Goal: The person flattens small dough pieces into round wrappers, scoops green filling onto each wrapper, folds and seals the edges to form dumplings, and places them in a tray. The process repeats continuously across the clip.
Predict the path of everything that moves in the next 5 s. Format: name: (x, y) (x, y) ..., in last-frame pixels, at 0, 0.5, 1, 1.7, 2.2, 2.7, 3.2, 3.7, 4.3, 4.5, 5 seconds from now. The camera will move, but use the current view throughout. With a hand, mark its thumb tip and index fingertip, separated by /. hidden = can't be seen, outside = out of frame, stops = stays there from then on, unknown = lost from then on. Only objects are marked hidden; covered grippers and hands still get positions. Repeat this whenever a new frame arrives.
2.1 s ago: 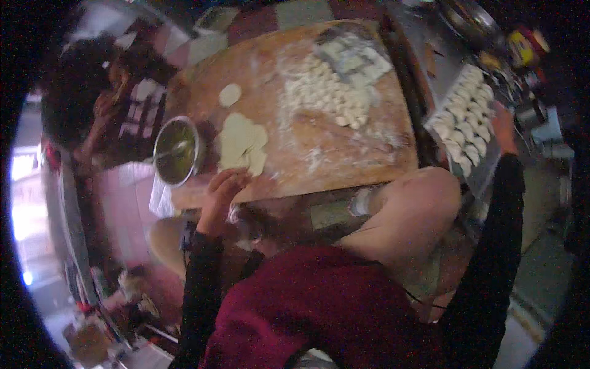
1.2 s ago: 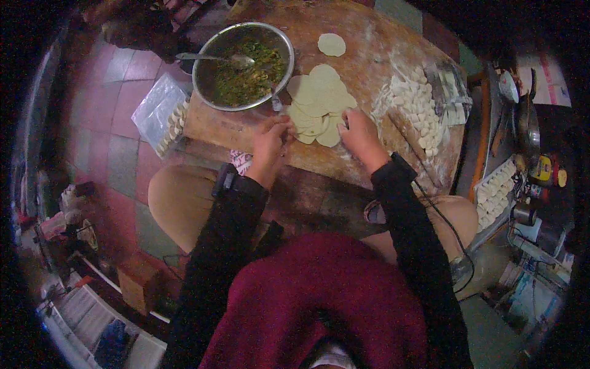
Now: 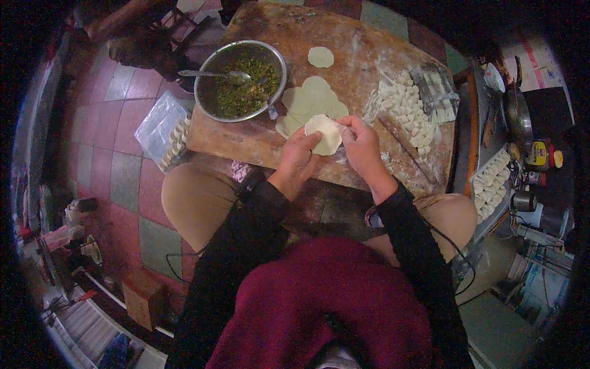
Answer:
round dough wrapper (dumpling): (324, 134) (335, 133) (323, 138) (265, 141) (250, 135) (241, 138) (235, 134) (218, 116) (238, 101) stops
metal spoon: (269, 104) (269, 104) (269, 104) (274, 87) (255, 92) (238, 97) (261, 107) (257, 93) (253, 91) (247, 99) (253, 91)
left hand: (318, 129)/(326, 121) (329, 142)/(337, 121) (315, 131)/(329, 124) (255, 139)/(263, 129) (239, 138)/(247, 125) (231, 140)/(237, 127) (221, 137)/(228, 124) (206, 120)/(212, 109) (222, 104)/(233, 88) stops
right hand: (339, 129)/(336, 123) (350, 120)/(347, 121) (341, 127)/(336, 121) (286, 91)/(283, 86) (282, 92)/(284, 92) (253, 95)/(248, 95) (267, 103)/(262, 104) (276, 89)/(267, 91) (283, 107)/(270, 95) (284, 107)/(270, 99) (289, 101)/(272, 93)

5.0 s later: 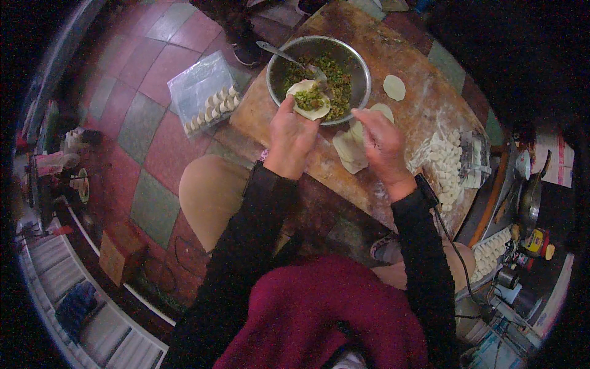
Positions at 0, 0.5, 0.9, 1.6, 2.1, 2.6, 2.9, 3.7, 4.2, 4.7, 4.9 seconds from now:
round dough wrapper (dumpling): (308, 100) (300, 96) (334, 114) (357, 139) (363, 143) (365, 145) (372, 137) (377, 157) (385, 163) (388, 180) (388, 184)
metal spoon: (339, 101) (353, 98) (355, 102) (361, 112) stops
left hand: (288, 93)/(304, 82) (282, 94)/(296, 80) (326, 115)/(335, 98) (353, 134)/(366, 124) (372, 145)/(379, 136) (370, 149)/(374, 127) (364, 140)/(368, 128) (387, 166)/(389, 125) (382, 167)/(396, 129) (393, 170)/(405, 141) (387, 174)/(401, 158)
right hand: (366, 126)/(356, 112) (369, 128)/(363, 116) (360, 128)/(361, 123) (365, 161)/(370, 154) (377, 139)/(381, 133) (374, 143)/(379, 125) (370, 143)/(383, 121) (391, 151)/(380, 141) (388, 159)/(372, 149) (389, 177)/(372, 171) (393, 180)/(384, 170)

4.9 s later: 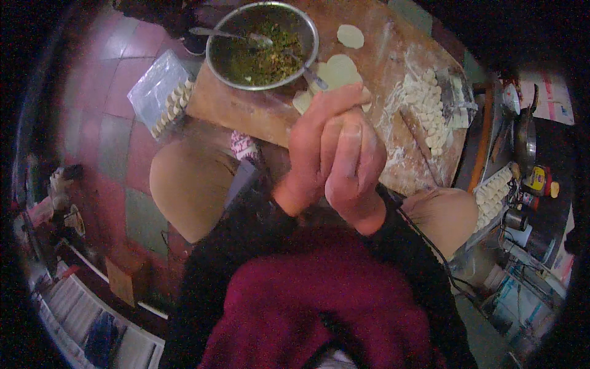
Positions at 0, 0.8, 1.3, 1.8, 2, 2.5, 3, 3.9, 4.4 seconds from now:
round dough wrapper (dumpling): (350, 130) (350, 117) (359, 117) (402, 154) (465, 170) (499, 207) hidden hidden hidden
round dough wrapper: hidden hidden hidden hidden hidden hidden hidden (322, 112) (367, 114)
left hand: (345, 118)/(360, 98) (333, 102)/(356, 94) (345, 110)/(367, 96) (382, 120)/(404, 118) (396, 129)/(409, 131) (347, 118)/(353, 118) (311, 116)/(316, 112) (305, 114)/(300, 102) (325, 116)/(327, 106)
right hand: (354, 123)/(343, 116) (361, 105)/(366, 102) (349, 129)/(358, 135) (398, 159)/(404, 136) (460, 170)/(464, 159) (500, 207)/(504, 203) (498, 203)/(500, 197) (336, 119)/(344, 118) (381, 116)/(376, 110)

